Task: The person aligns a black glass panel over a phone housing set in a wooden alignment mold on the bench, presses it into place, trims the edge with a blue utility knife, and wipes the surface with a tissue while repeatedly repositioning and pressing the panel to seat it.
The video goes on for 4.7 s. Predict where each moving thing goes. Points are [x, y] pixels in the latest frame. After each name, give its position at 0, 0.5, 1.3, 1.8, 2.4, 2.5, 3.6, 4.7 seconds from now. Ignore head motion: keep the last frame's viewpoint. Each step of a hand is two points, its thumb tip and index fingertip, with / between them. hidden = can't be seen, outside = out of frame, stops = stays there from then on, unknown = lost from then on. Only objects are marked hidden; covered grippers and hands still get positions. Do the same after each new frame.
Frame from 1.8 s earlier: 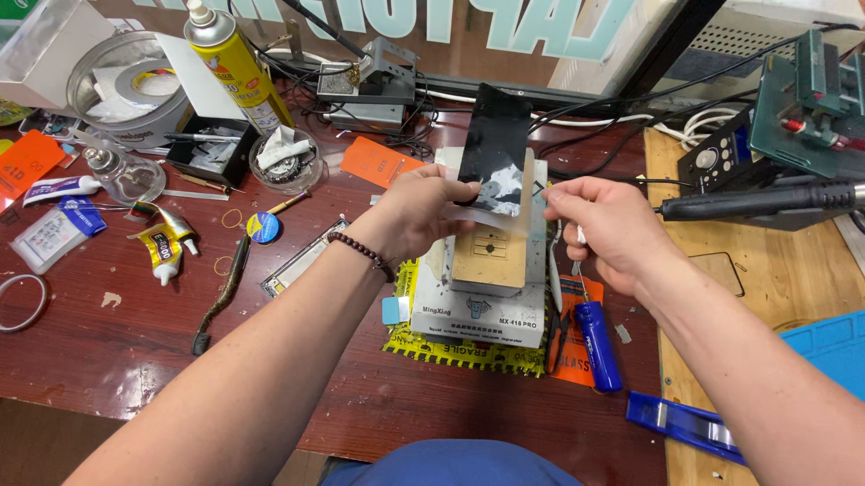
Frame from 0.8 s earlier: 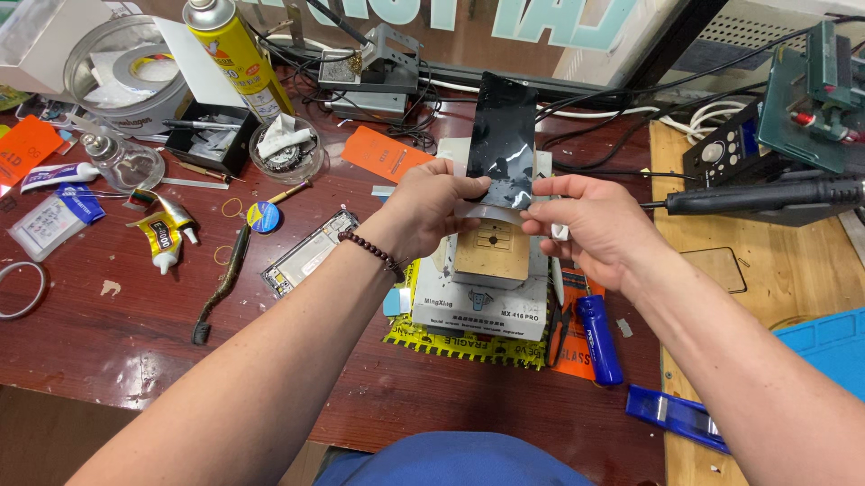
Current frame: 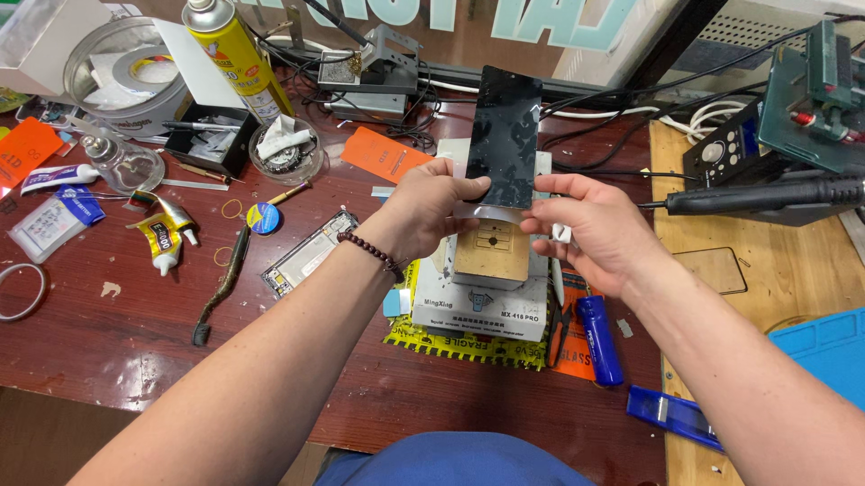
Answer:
black glass panel with translucent backing sheet: [506, 139] [505, 138] [507, 137] [491, 137] [477, 153] stops
small white tissue wad: [561, 234] [555, 234] [551, 236] [563, 227] [531, 186] [522, 188] [645, 217] hidden
small translucent dropper bottle: hidden hidden hidden hidden hidden [644, 249] [611, 216] [564, 208]
left hand: [485, 179]/[474, 181] [487, 178]/[474, 181] [488, 180]/[477, 180] [477, 178]/[468, 173] [477, 202]/[454, 192] [477, 202]/[455, 193] [472, 203]/[459, 199] [479, 205]/[464, 199]
right hand: [538, 206]/[533, 186] [532, 209]/[532, 188] [529, 213]/[531, 193] [552, 203]/[548, 191] [534, 194]/[536, 185] [527, 192]/[526, 182] [603, 219]/[607, 199] [554, 232]/[552, 193]

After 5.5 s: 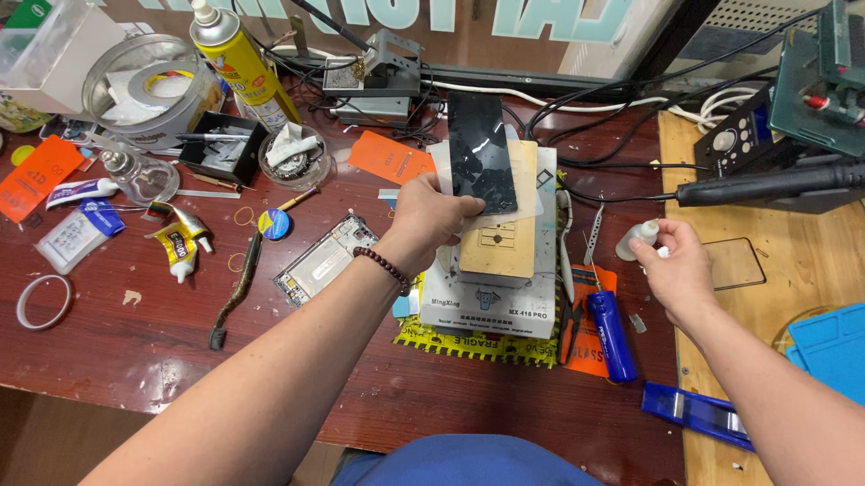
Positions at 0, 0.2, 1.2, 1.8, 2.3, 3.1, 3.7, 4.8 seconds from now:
small white tissue wad: [662, 251] [678, 258] [504, 202] [485, 203] [500, 205] [496, 206] [495, 203] hidden
right hand: [633, 244]/[651, 224] [647, 255]/[670, 241] [515, 207]/[515, 200] [498, 209]/[491, 205] [513, 212]/[508, 208] [510, 211]/[503, 205] [508, 203]/[504, 199] [501, 223]/[541, 220]

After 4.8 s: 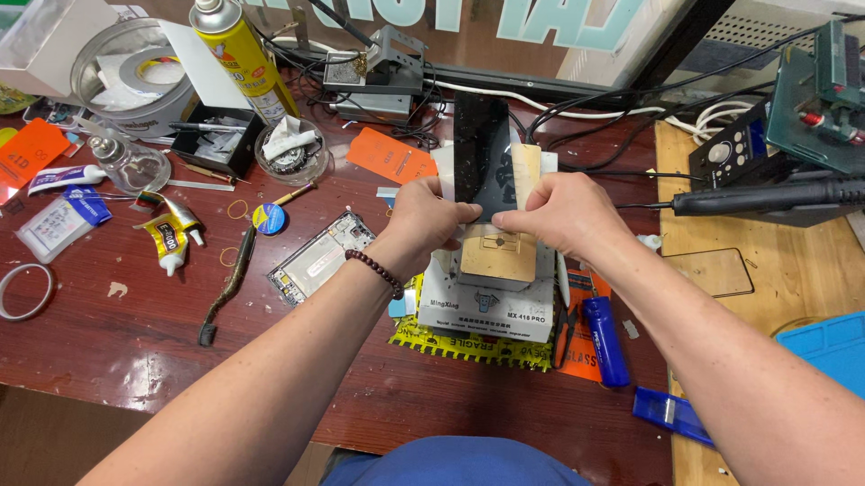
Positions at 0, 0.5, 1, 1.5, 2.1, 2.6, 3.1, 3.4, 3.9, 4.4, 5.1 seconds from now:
right hand: [500, 226]/[538, 224] [507, 225]/[536, 224] [505, 222]/[539, 223] [513, 223]/[535, 224] [508, 226]/[540, 225] [507, 220]/[538, 224] [513, 224]/[536, 224] [529, 206]/[536, 207] [511, 205]/[546, 197] [496, 227]/[541, 212] [488, 229]/[540, 211]

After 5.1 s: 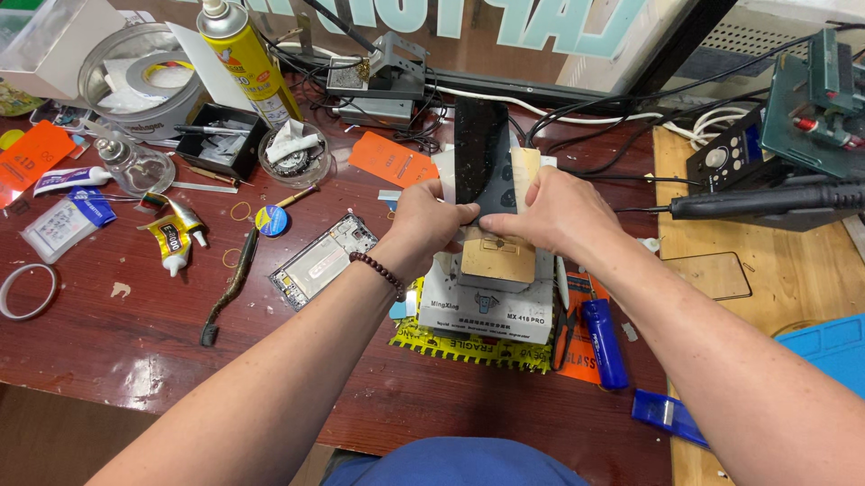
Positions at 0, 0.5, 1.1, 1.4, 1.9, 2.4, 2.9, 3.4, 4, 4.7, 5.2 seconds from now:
right hand: [488, 231]/[539, 214] [506, 223]/[545, 213] [494, 229]/[532, 219] [493, 228]/[532, 220] [498, 230]/[532, 224] [489, 231]/[529, 222] [493, 226]/[530, 223] [501, 225]/[526, 221] [504, 227]/[529, 220] [508, 226]/[525, 222] [498, 228]/[526, 222]

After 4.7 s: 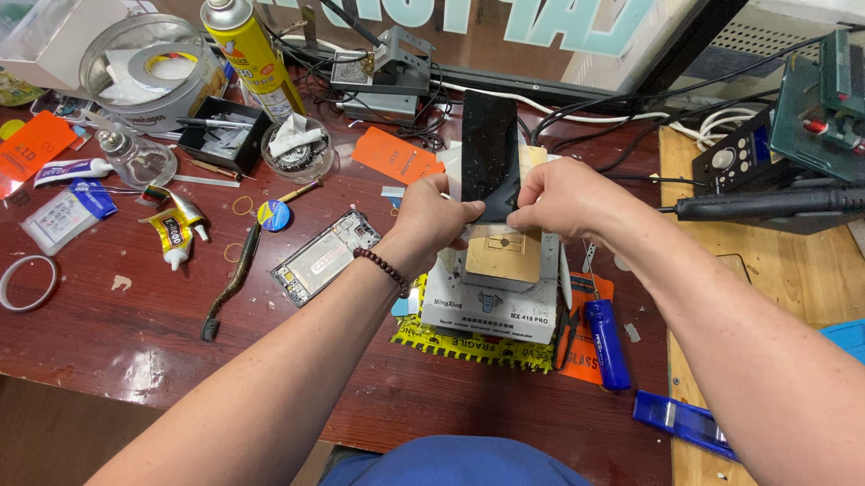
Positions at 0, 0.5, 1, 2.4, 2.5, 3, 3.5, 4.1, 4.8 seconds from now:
right hand: [511, 224]/[529, 221] [501, 226]/[529, 221] [489, 224]/[527, 220] [498, 224]/[525, 222] [496, 227]/[526, 222] [501, 225]/[533, 223] [515, 222]/[531, 223] [500, 219]/[536, 202] [522, 222]/[533, 211]

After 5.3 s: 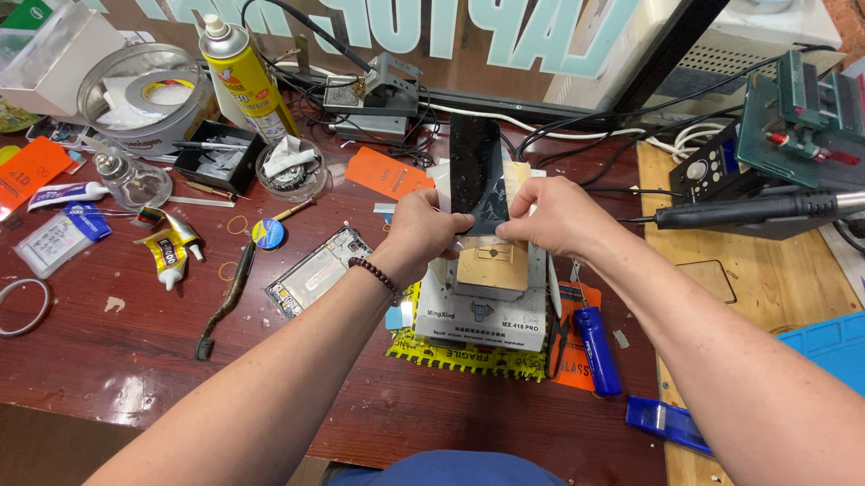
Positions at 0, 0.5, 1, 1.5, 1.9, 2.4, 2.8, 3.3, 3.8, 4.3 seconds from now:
small white tissue wad: hidden hidden hidden [531, 209] [540, 211] [538, 213] [545, 211] [554, 208] stops
right hand: [502, 235]/[521, 227] [501, 235]/[518, 225] [522, 214]/[515, 213] [496, 232]/[523, 217] [508, 233]/[528, 222] [511, 232]/[527, 222] [554, 212]/[532, 209] [532, 218]/[531, 212] [514, 211]/[517, 196] [517, 226]/[516, 192]

